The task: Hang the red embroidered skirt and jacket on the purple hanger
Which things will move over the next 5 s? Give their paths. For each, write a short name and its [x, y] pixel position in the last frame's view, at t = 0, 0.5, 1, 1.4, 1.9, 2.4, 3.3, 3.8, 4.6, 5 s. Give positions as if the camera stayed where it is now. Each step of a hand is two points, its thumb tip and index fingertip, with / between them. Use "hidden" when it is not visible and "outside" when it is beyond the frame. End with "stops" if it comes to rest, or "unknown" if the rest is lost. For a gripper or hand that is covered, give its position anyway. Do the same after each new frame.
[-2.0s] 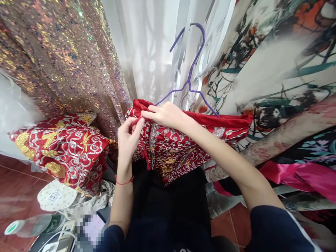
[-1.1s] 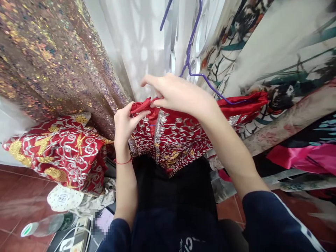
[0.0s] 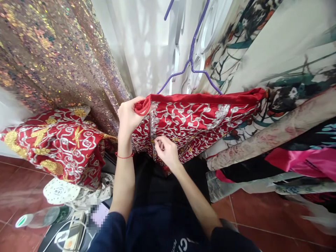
red embroidered skirt: [186, 126] [187, 125] [188, 126] [187, 124] [189, 125] [190, 126] [188, 128] [186, 130] [185, 131] [179, 132]
left hand: [154, 106]/[148, 108] [151, 110]/[149, 108] [151, 110]/[149, 109] [153, 110]/[149, 109] [151, 110]/[149, 109] [151, 110]/[149, 110] [148, 143]/[147, 144] [151, 145]/[153, 148] [143, 128]/[136, 125] [137, 112]/[135, 109]
right hand: [157, 140]/[154, 142] [148, 139]/[149, 143] [148, 143]/[149, 145] [147, 139]/[149, 143] [149, 140]/[150, 145] [147, 141]/[148, 144] [147, 141]/[146, 144] [145, 132]/[144, 134] [148, 121]/[146, 120] [226, 118]/[225, 108]

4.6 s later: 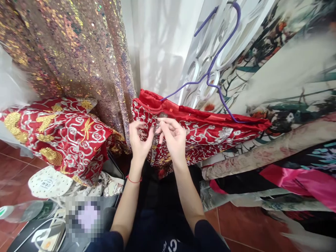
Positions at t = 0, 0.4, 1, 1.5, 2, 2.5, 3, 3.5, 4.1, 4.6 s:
red embroidered skirt: [193, 137] [188, 137] [189, 137] [186, 135] [187, 130] [184, 129] [186, 135] [183, 132] [191, 135] [191, 133]
left hand: [151, 129]/[144, 125] [148, 112]/[147, 109] [149, 98]/[135, 93] [140, 91]/[137, 106] [127, 82]/[128, 102] [141, 105]/[133, 100] [127, 98]/[130, 100] [151, 103]/[144, 90] [152, 110]/[149, 111] [154, 114]/[151, 111]
right hand: [161, 122]/[158, 121] [234, 131]/[234, 122] [250, 134]/[251, 127] [264, 116]/[259, 114] [272, 108]/[268, 103] [253, 104]/[247, 101] [266, 128]/[260, 129] [245, 99]/[241, 107] [154, 126]/[157, 125] [156, 123]/[158, 126]

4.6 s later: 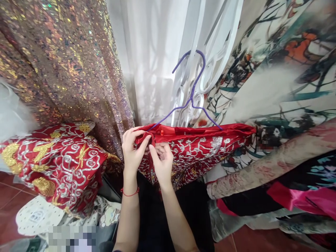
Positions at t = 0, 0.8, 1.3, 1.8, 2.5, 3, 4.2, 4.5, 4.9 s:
red embroidered skirt: [185, 154] [185, 153] [187, 153] [188, 156] [191, 157] [189, 155] [179, 162] [174, 161] [175, 165]
left hand: [148, 137]/[145, 134] [156, 165]/[154, 163] [143, 160]/[147, 159] [149, 161]/[148, 162] [145, 166]/[147, 174] [146, 168]/[147, 176] [155, 134]/[153, 130] [141, 132]/[142, 135] [150, 136]/[149, 135]
right hand: [150, 146]/[153, 148] [154, 169]/[154, 170] [155, 170]/[152, 167] [151, 183]/[152, 189] [153, 155]/[147, 154] [149, 164]/[146, 170] [162, 135]/[159, 129] [168, 133]/[169, 138] [160, 141]/[161, 142]

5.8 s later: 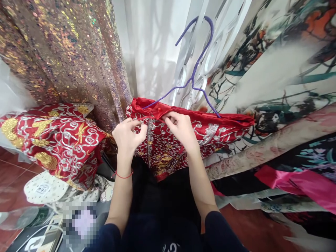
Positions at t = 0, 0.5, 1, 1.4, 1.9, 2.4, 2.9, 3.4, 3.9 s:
red embroidered skirt: [173, 146] [178, 147] [174, 149] [173, 149] [174, 145] [174, 144] [174, 141] [177, 139] [172, 136]
left hand: [144, 122]/[144, 127] [146, 118]/[146, 122] [159, 129]/[155, 127] [155, 123]/[153, 124] [134, 112]/[131, 116] [128, 108]/[128, 109] [135, 109]/[142, 104] [131, 102]/[135, 99] [124, 101]/[125, 94]
right hand: [164, 118]/[163, 123] [168, 116]/[161, 122] [156, 123]/[146, 124] [156, 120]/[150, 120] [168, 113]/[164, 114] [177, 113]/[173, 112] [189, 121]/[187, 114] [236, 122]/[231, 124] [223, 110]/[223, 107]

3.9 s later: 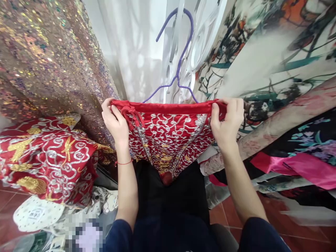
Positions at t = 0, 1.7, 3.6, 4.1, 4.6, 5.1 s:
red embroidered skirt: [167, 139] [174, 150] stops
red and gold embroidered jacket: [47, 158] outside [126, 130] [98, 133] [118, 151] [127, 135]
left hand: [112, 108]/[112, 100] [42, 169]/[34, 154] [144, 148]/[133, 140] [101, 129]/[107, 128] [151, 103]/[145, 94] [158, 89]/[158, 94]
right hand: [214, 106]/[213, 102] [45, 131]/[47, 123] unknown

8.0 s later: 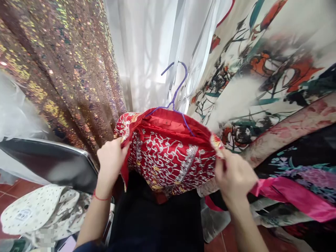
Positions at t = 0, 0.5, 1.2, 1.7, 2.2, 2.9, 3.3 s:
red embroidered skirt: [168, 160] [168, 160] [162, 143] stops
red and gold embroidered jacket: [163, 120] [136, 135] [137, 134] [140, 132] [138, 136] [156, 125] [158, 127]
left hand: [128, 142]/[122, 145] [187, 156]/[185, 156] [196, 128]/[188, 134] [187, 146]/[190, 149] [183, 143]/[189, 142] [176, 166]/[177, 151] [174, 161]/[175, 162]
right hand: [222, 156]/[220, 150] [211, 158]/[213, 150] [238, 158]/[236, 158] [207, 174]/[210, 172] [243, 194]/[238, 196] [194, 195]/[193, 194] [213, 158]/[211, 150]

